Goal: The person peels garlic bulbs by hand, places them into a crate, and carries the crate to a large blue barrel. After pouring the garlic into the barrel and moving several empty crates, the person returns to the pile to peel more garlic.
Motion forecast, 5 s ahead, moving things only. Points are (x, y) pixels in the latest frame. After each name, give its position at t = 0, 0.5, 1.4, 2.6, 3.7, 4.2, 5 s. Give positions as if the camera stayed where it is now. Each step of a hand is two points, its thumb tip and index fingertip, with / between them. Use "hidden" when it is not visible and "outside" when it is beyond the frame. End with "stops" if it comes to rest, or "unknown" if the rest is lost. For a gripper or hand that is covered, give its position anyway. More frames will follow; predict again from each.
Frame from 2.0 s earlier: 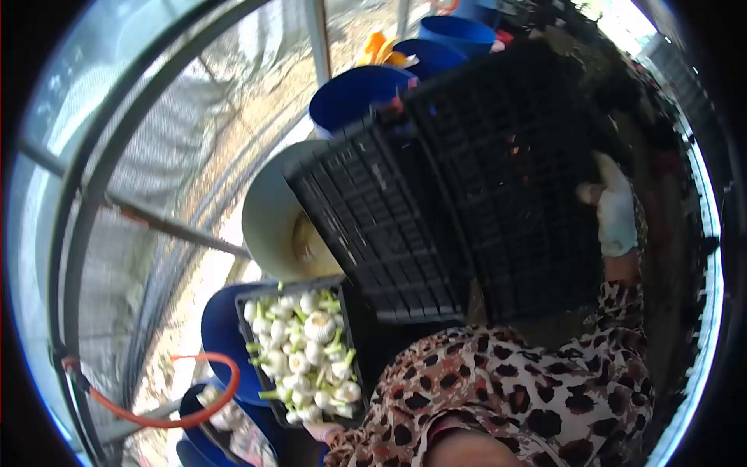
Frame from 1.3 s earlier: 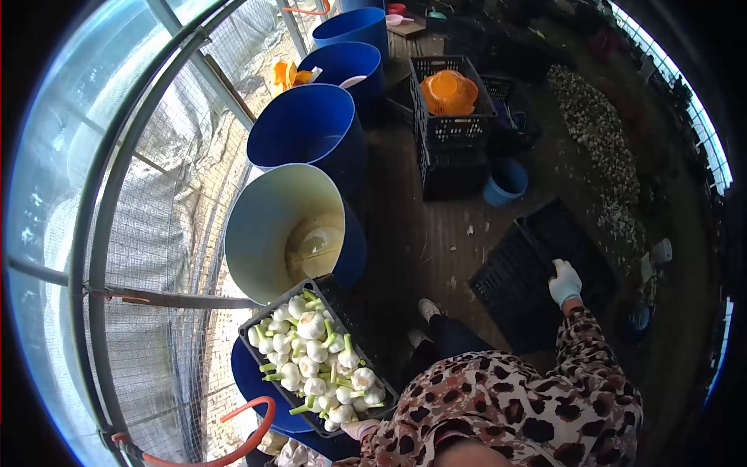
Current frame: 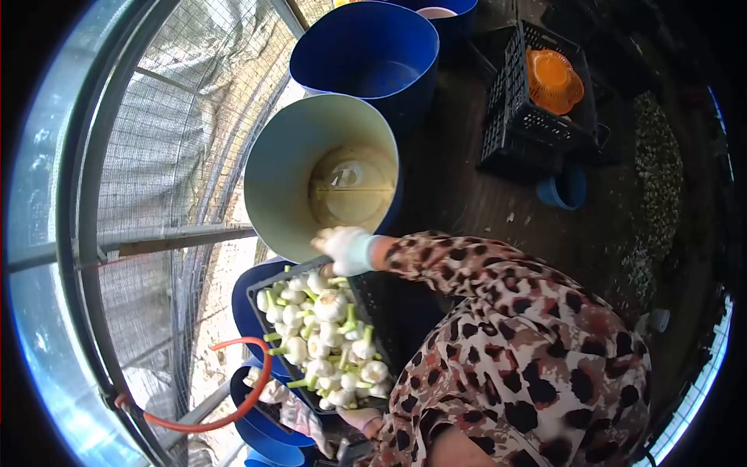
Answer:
black plastic crate: (324, 336) (304, 355) (197, 340) (237, 245) outside (532, 68) (578, 24)
orange plastic colander: (553, 81) (553, 81) (553, 81) (553, 81) (553, 81) (553, 81) (452, 98)
left hand: (336, 401)/(342, 391) (317, 428)/(324, 416) (149, 358)/(167, 345) (161, 284)/(149, 282) outside (331, 48)/(327, 50) (456, 75)/(448, 80)
right hand: (329, 272)/(322, 245) (325, 270)/(333, 260) (273, 259)/(279, 244) (261, 165)/(257, 178) outside (562, 198)/(585, 181) (550, 141)/(570, 139)

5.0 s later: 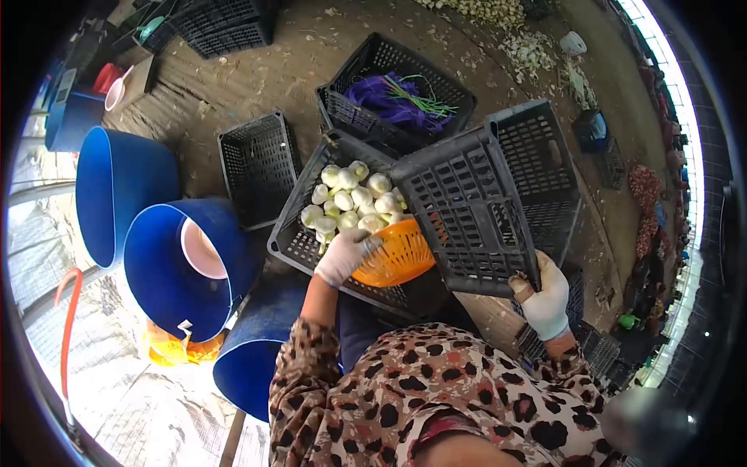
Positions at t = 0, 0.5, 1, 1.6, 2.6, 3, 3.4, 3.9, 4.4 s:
black plastic crate: (490, 201) (522, 217) (518, 220) (530, 163) (366, 126) (406, 89) stops
black plastic crate: (350, 222) (350, 222) (371, 231) (366, 223) (362, 358) (364, 351) (401, 397) (384, 386) (368, 393)
orange plastic colander: (394, 252) (341, 94) (458, 45) stops
left hand: (378, 242)/(371, 239) (362, 96)/(354, 70) (372, 282)/(347, 283) (361, 286)/(361, 283) (398, 403)/(392, 401) (398, 389)/(392, 387) (410, 439)/(408, 436) (424, 432)/(410, 436) (363, 457)/(344, 450)
right hand: (519, 279)/(526, 252) (581, 253)/(579, 242) (575, 240)/(573, 231) (593, 192)/(591, 182) (434, 233)/(410, 211) (441, 311)/(429, 318) (428, 381)/(415, 379) (409, 399)/(404, 380) (348, 353)/(357, 346)

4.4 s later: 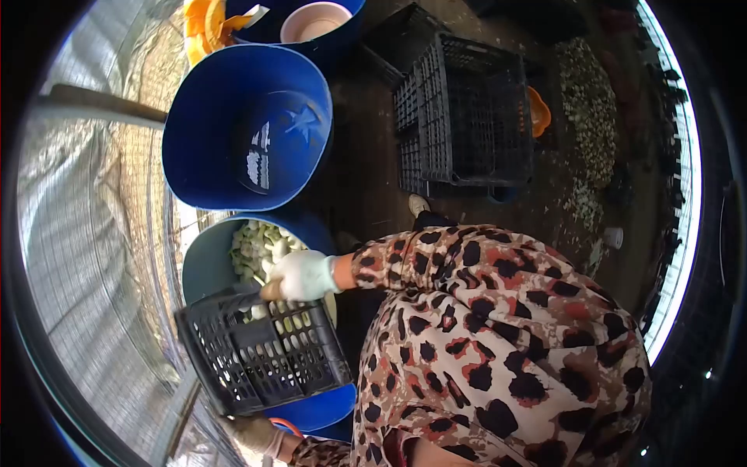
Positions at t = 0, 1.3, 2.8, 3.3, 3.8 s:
black plastic crate: (266, 350) (600, 59) (426, 93) (433, 77) (492, 170)
right hand: (269, 297)/(282, 298) (553, 65)/(529, 92) (576, 152)/(575, 148) (497, 118)/(501, 107) (529, 168)/(541, 166)

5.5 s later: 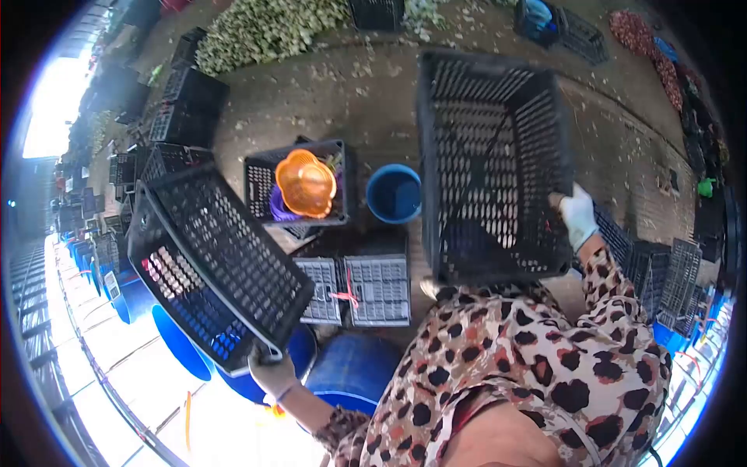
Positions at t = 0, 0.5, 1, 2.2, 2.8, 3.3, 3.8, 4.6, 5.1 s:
black plastic crate: (377, 12) (377, 12) (377, 12) (377, 12) (380, 12) (366, 20) (347, 29) stops
black plastic crate: (494, 169) (557, 116) (557, 78) outside outside outside outside (394, 74) (395, 74)
black plastic crate: (216, 266) (258, 147) (274, 95) (314, 72) stops
left hand: (258, 348)/(258, 342) (268, 188)/(274, 185) (276, 95)/(282, 93) outside outside outside/(350, 4) outside (416, 37)/(408, 42) (393, 19)/(384, 25)
right hand: (553, 199)/(552, 184) (596, 135)/(595, 131) (592, 86)/(592, 84) outside outside outside outside outside (399, 5)/(392, 9)

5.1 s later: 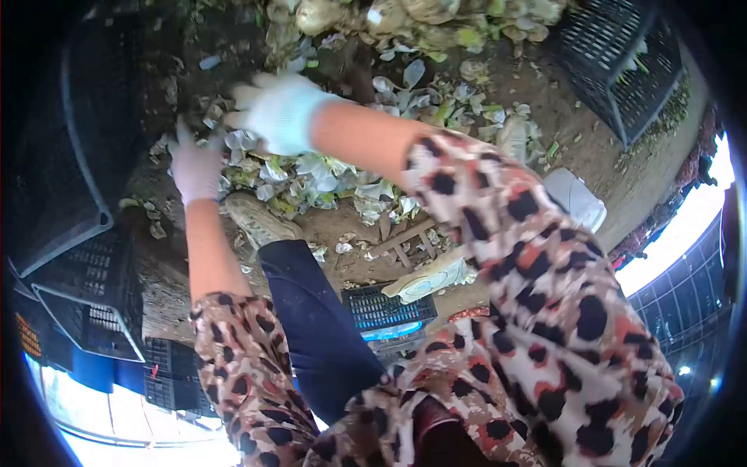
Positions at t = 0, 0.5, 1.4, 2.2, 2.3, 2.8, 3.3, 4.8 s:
low wooden stool with cushion: (420, 266) (420, 266) (424, 256) (350, 299) (336, 278) (291, 232) hidden (327, 398)
left hand: (217, 128)/(178, 118) (464, 225)/(449, 198) (463, 276)/(454, 248) (414, 310)/(398, 309) (395, 297)/(376, 297) (323, 251)/(310, 242) (321, 199)/(315, 185) (320, 418)/(261, 369)
right hand: (265, 143)/(236, 120) (475, 205)/(465, 185) (456, 191)/(448, 175) (437, 321)/(409, 290) (408, 300)/(384, 268) (335, 242)/(330, 221) (322, 207)/(323, 199) (348, 425)/(332, 426)

